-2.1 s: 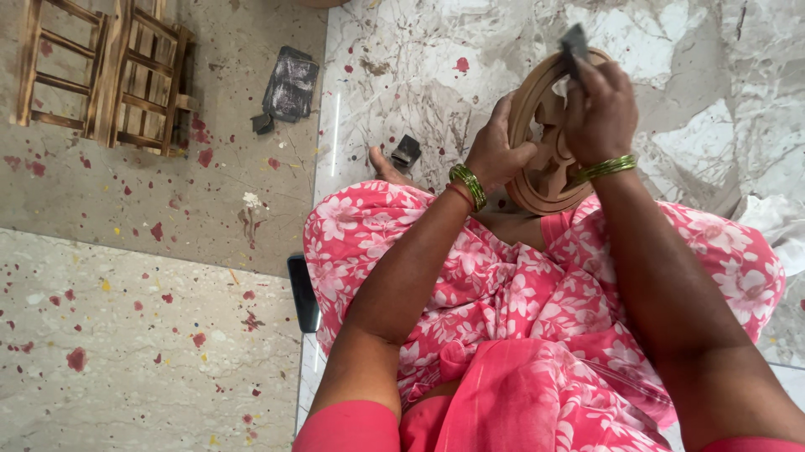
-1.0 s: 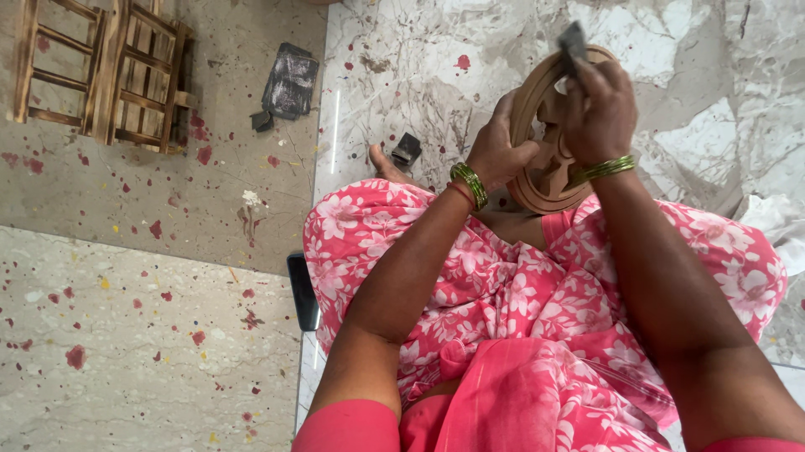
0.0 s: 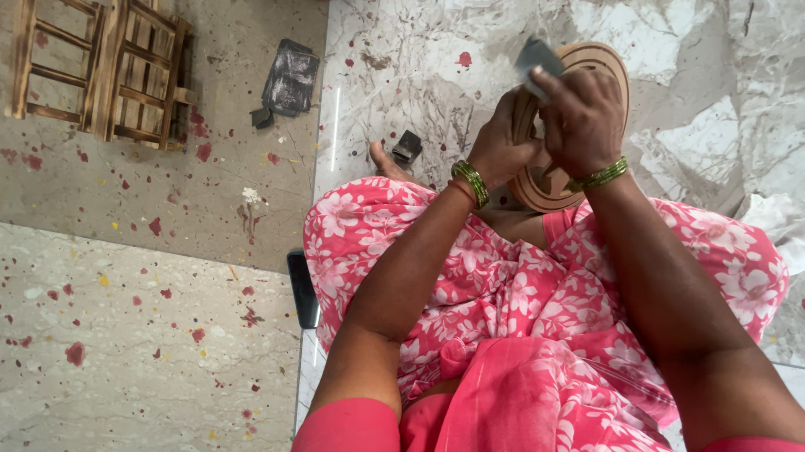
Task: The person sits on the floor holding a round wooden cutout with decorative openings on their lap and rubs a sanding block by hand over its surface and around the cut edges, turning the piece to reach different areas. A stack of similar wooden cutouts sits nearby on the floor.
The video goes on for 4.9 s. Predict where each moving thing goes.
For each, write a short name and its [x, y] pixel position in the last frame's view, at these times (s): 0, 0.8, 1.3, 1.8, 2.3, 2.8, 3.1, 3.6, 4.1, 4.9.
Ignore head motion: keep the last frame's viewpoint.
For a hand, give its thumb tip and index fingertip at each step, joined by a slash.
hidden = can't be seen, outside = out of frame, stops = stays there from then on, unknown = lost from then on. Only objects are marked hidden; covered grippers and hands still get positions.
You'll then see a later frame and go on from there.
round wooden wheel cutout: [567, 126] [566, 127] [567, 128] [567, 127] [566, 127] [570, 126] [567, 127] [568, 128] [538, 114] [541, 124]
dark sanding block: [538, 65] [595, 43] [605, 46] [592, 46] [585, 43] [556, 49] [583, 43] [620, 41] [613, 59] [533, 105]
left hand: [542, 138]/[529, 89] [537, 142]/[524, 85] [534, 146]/[525, 90] [536, 141]/[521, 84] [534, 144]/[524, 89] [541, 145]/[528, 92] [536, 143]/[529, 86] [547, 114]/[537, 85] [492, 81]/[498, 76] [531, 102]/[530, 100]
right hand: [553, 98]/[540, 76] [591, 70]/[590, 64] [596, 72]/[595, 65] [590, 75]/[591, 66] [588, 73]/[585, 57] [563, 89]/[558, 70] [585, 77]/[585, 58] [608, 56]/[606, 60] [605, 70]/[604, 78] [549, 130]/[546, 121]

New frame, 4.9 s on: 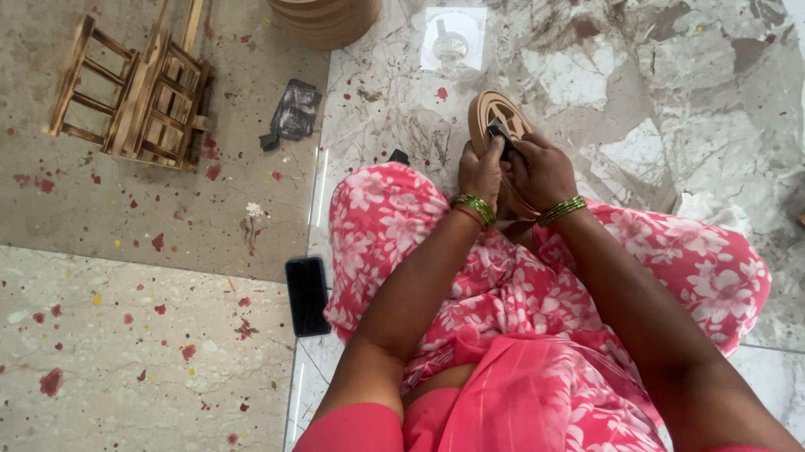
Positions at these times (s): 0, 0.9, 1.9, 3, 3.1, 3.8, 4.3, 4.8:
round wooden wheel cutout: [508, 153] [510, 169] stops
dark sanding block: [499, 136] [509, 159] [504, 163] [501, 172] [503, 164] [508, 157] [507, 158] [500, 164]
left hand: [498, 134]/[497, 135] [489, 156]/[494, 163] [475, 159]/[490, 155] stops
right hand: [515, 155]/[512, 149] [517, 177]/[520, 175] [511, 186]/[513, 179] [506, 190]/[513, 187] [508, 182]/[514, 183] [509, 171]/[513, 168] [508, 173]/[515, 173] [506, 175]/[513, 179]

